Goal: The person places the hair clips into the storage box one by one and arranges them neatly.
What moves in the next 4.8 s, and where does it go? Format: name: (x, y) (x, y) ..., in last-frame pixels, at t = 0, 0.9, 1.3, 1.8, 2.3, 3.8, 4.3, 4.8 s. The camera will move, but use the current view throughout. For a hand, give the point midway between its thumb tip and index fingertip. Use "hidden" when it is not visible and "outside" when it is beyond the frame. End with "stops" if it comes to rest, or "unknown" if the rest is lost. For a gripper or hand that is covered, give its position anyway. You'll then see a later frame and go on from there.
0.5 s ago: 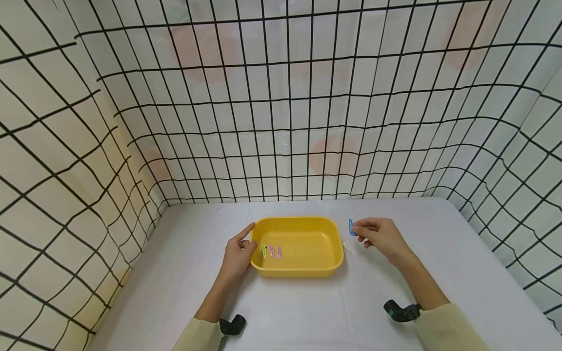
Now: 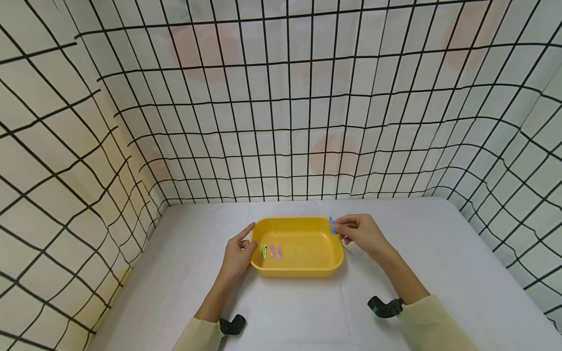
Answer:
blue hair clip: (332, 225) (305, 234) (298, 239) (288, 244) (289, 248) (287, 252) stops
right hand: (338, 225) (311, 234) (303, 239) (294, 244) (294, 248) (301, 237) (319, 229) (348, 224)

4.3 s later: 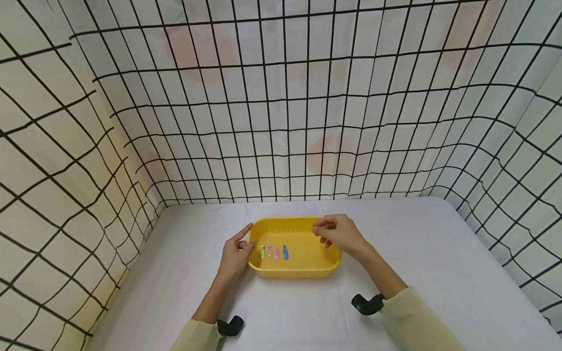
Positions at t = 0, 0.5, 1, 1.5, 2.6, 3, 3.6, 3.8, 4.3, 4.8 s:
white hair clip: (346, 248) (346, 248) (346, 248) (346, 248) (346, 247) (350, 246) (355, 236) (354, 234) (345, 225) (325, 224)
right hand: (317, 229) (345, 224) (357, 232) (359, 237) (350, 247) (353, 246) (359, 238) (358, 233) (349, 223) (330, 223)

